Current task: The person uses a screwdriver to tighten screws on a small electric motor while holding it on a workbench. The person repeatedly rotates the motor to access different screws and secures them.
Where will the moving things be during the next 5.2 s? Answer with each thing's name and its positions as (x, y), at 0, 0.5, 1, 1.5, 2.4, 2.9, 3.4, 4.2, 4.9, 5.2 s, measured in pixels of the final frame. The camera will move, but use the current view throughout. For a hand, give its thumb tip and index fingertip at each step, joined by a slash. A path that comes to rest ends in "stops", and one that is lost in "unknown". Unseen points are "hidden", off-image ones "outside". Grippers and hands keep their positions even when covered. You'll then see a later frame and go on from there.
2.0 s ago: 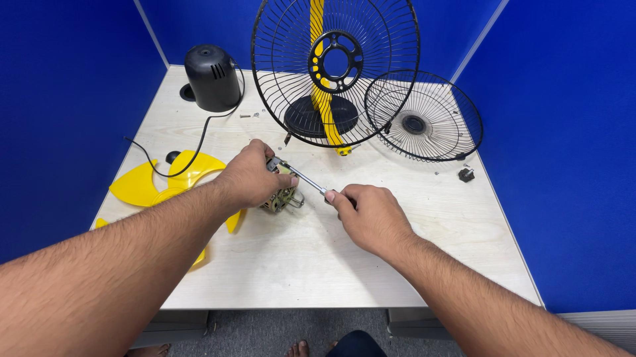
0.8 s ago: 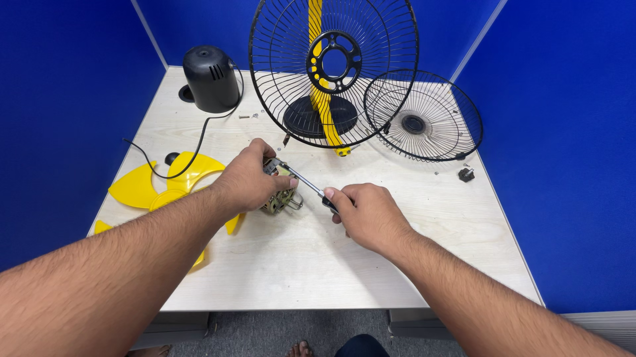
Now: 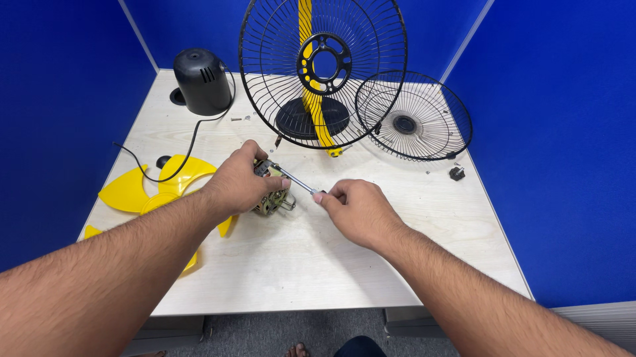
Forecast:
right hand: (318, 198)/(333, 210) (317, 200)/(340, 201) (321, 194)/(339, 207) (312, 207)/(338, 195) (319, 196)/(338, 214) (318, 191)/(336, 214) (311, 205)/(334, 196) (315, 196)/(327, 214) (317, 204)/(331, 190) (317, 196)/(325, 203)

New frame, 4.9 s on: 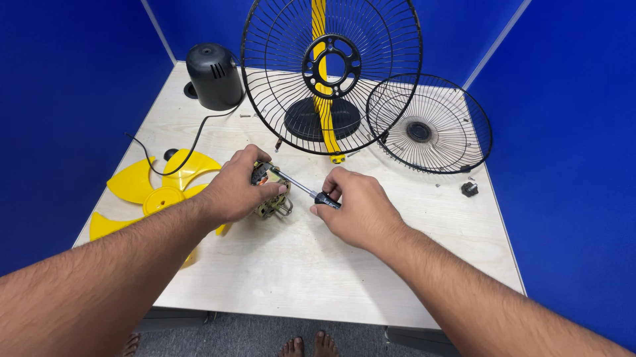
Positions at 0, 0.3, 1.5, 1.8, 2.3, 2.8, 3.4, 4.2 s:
right hand: (311, 209)/(328, 196) (313, 201)/(322, 208) (323, 207)/(312, 190) (322, 206)/(311, 190) (318, 192)/(306, 186) (330, 202)/(334, 186) (324, 216)/(328, 212) (319, 205)/(322, 208)

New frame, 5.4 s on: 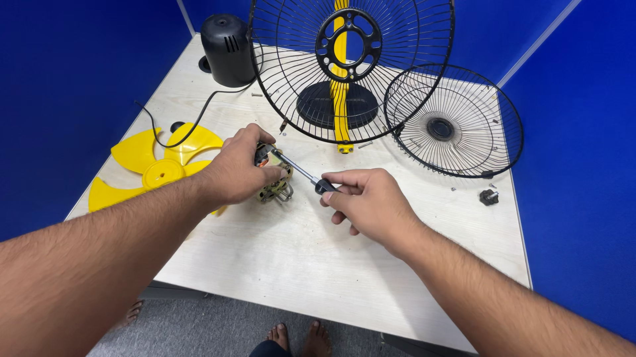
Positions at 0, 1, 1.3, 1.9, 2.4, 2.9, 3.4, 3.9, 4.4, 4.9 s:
black-handled screwdriver: (324, 187) (360, 202) (383, 207) (403, 206) (398, 204) (388, 187) (394, 199) stops
long thin screw: (365, 145) (365, 145) (365, 145) (365, 145) (365, 145) (365, 145) hidden hidden hidden (338, 162)
left hand: (281, 173)/(267, 142) (292, 191)/(275, 135) (290, 185)/(265, 146) (274, 190)/(261, 148) (277, 192)/(249, 149) (286, 187)/(259, 142) (277, 157)/(272, 156) (273, 153)/(270, 148) (277, 158)/(276, 153) (274, 153)/(274, 150)
right hand: (327, 200)/(323, 181) (358, 209)/(358, 204) (380, 217)/(385, 205) (396, 216)/(402, 200) (394, 214)/(398, 201) (376, 184)/(380, 175) (352, 161)/(361, 152) (373, 165)/(367, 165) (376, 163)/(370, 161) (339, 166)/(342, 159)

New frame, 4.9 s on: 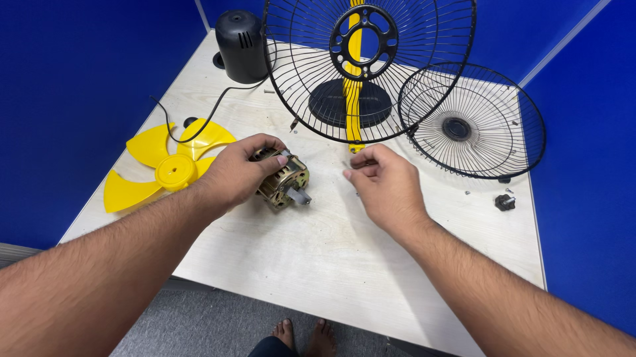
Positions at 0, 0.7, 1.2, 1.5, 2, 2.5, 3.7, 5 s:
small metal electric motor: (282, 179) (282, 181) (279, 177) (278, 176) (278, 176) (278, 179) (289, 181) (283, 194)
black-handled screwdriver: (406, 207) (406, 207) (406, 207) (406, 207) (406, 207) (406, 207) (418, 203) (344, 212)
long thin screw: (349, 167) (293, 159) (290, 154) (289, 154) (293, 157) (290, 157) hidden hidden
left hand: (282, 156)/(283, 152) (284, 157)/(285, 151) (282, 155)/(283, 144) (283, 156)/(282, 144) (280, 155)/(280, 143) (279, 158)/(278, 144) (289, 163)/(272, 153) (274, 180)/(275, 167)
right hand: (348, 172)/(352, 164) (298, 162)/(304, 160) (298, 159)/(307, 156) (296, 160)/(305, 158) (300, 161)/(300, 155) (295, 159)/(299, 160) (412, 220)/(432, 200) (341, 226)/(351, 232)

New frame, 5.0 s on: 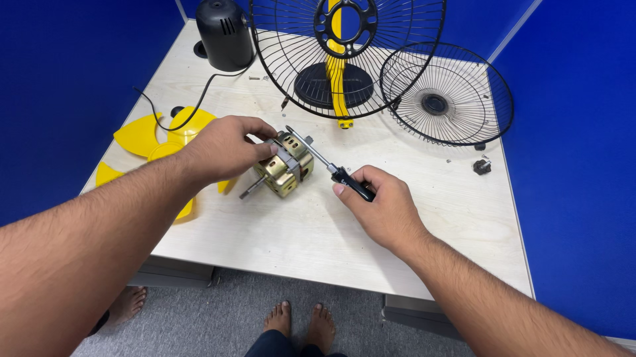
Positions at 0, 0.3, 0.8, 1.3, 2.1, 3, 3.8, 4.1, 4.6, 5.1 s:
black-handled screwdriver: (342, 177) (329, 165) (369, 166) (374, 165) (342, 163) (336, 160) stops
left hand: (274, 150)/(274, 140) (281, 159)/(263, 161) (293, 162)/(259, 181) (279, 182)/(275, 180) (285, 180)/(286, 145) (286, 176)/(277, 148) (286, 176)/(277, 148) (285, 176)/(278, 146) (285, 177)/(276, 146) (288, 179)/(267, 139)
right hand: (339, 190)/(349, 197) (326, 176)/(335, 190) (352, 163)/(362, 188) (358, 175)/(367, 177) (321, 165)/(324, 172) (311, 161)/(314, 165) (299, 154)/(312, 169) (317, 145)/(319, 169) (317, 146)/(319, 170) (316, 148)/(322, 175)

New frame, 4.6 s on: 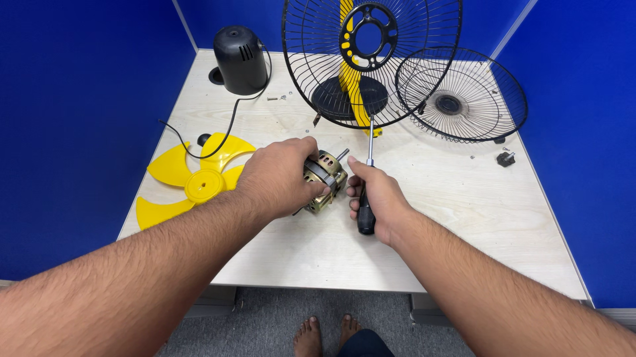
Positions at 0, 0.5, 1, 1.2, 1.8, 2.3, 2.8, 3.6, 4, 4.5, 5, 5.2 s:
small metal electric motor: (321, 179) (317, 179) (321, 183) (321, 184) (319, 184) (316, 181) (309, 176) (307, 174) stops
black-handled screwdriver: (370, 171) (372, 168) (381, 173) (380, 173) (385, 187) (383, 184) (375, 181) (374, 185) (368, 192) (367, 189) (366, 189) (366, 184)
left hand: (323, 191)/(310, 162) (327, 193)/(300, 156) (329, 205)/(302, 157) (338, 199)/(296, 163) (340, 192)/(299, 160) (333, 186)/(299, 157) (326, 182)/(292, 151) (321, 181)/(295, 151) (316, 178)/(297, 144) stops
right hand: (349, 158)/(352, 181) (348, 159)/(356, 186) (371, 187)/(371, 186) (381, 193)/(380, 173) (404, 206)/(385, 182) (391, 197)/(382, 178) (376, 195)/(386, 183) (369, 195)/(384, 183) (356, 202)/(377, 194) (356, 197)/(378, 189) (356, 202)/(376, 197) (364, 192)/(378, 203)

